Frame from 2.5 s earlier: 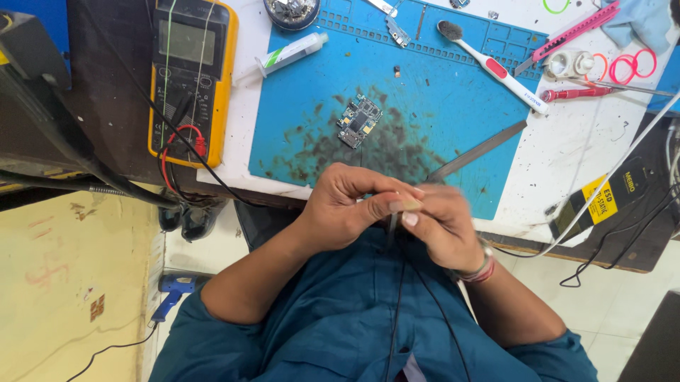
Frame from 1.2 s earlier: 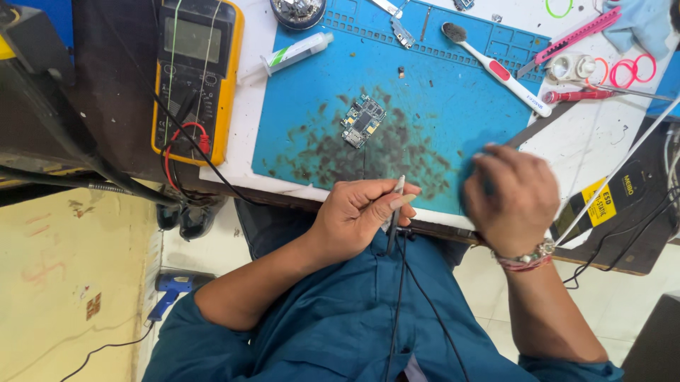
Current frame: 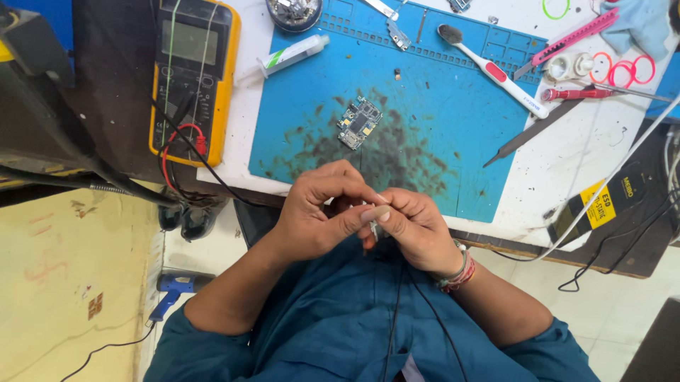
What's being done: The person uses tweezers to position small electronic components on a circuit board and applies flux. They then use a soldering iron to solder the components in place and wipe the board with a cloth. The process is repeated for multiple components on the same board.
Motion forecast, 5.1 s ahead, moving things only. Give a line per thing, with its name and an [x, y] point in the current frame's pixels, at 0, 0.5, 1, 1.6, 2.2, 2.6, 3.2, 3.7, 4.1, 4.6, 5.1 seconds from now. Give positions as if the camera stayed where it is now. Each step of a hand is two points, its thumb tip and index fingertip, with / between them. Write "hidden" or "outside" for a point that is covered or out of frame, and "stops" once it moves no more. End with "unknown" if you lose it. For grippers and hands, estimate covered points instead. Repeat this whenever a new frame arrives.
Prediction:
metal tweezers: [374, 225] [376, 212] [416, 125] [393, 120] [390, 122] [389, 119] [390, 115] [395, 112] [404, 112] stops
left hand: [373, 208]/[377, 202] [373, 203]/[373, 197] [359, 153]/[356, 129] [359, 150]/[365, 127] [360, 150]/[368, 128] [360, 150]/[370, 128] [361, 150]/[371, 128] [362, 150]/[370, 128] [371, 151]/[374, 124] stops
right hand: [384, 213]/[365, 217] [383, 206]/[368, 210] [415, 129]/[418, 123] [399, 130]/[395, 120] [398, 131]/[394, 123] [398, 132]/[392, 121] [399, 132]/[392, 119] [403, 127]/[398, 115] [411, 124]/[409, 117] [406, 136]/[402, 126] [407, 132]/[403, 122]

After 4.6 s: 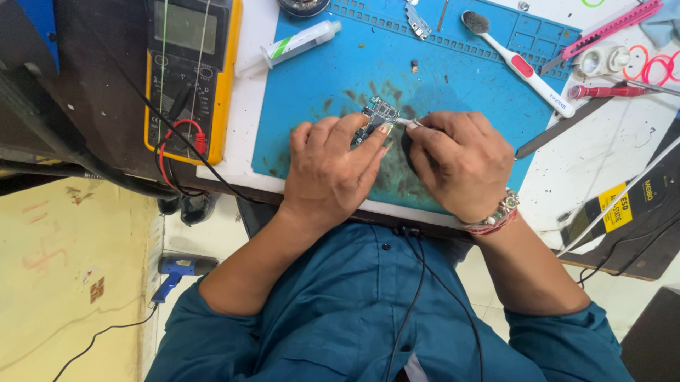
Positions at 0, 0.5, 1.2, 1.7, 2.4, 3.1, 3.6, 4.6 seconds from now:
metal tweezers: [414, 124] [415, 121] [408, 126] [473, 95] [586, 42] stops
small circuit board: [376, 119] [375, 118] [375, 118] [378, 126] [391, 131] [390, 132] [394, 132] [394, 127]
white and red toothbrush: [518, 64] [518, 64] [518, 64] [520, 64] [472, 138] [465, 133] [466, 136] [454, 140]
left hand: [379, 154]/[384, 128] [379, 154]/[383, 126] [379, 154]/[383, 128] [384, 156]/[366, 102] [387, 157]/[386, 114] stops
right hand: [416, 139]/[412, 129] [417, 135]/[414, 125] [418, 143]/[413, 134] [526, 69]/[527, 49] [448, 149]/[438, 139] [441, 147]/[423, 139] stops

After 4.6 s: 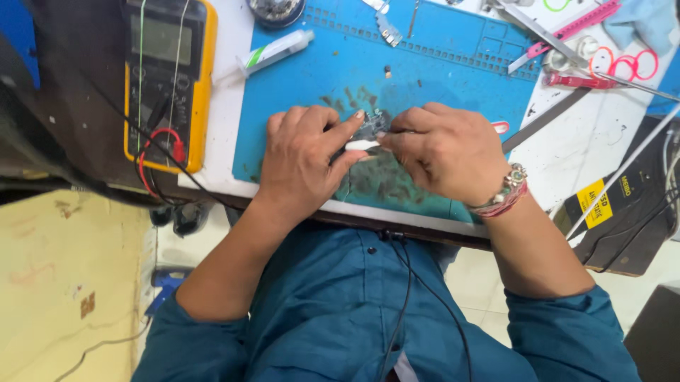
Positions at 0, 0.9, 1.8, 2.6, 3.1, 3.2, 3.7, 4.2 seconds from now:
white and red toothbrush: [427, 137] [465, 120] [426, 137] [429, 137] [431, 139] [441, 137] stops

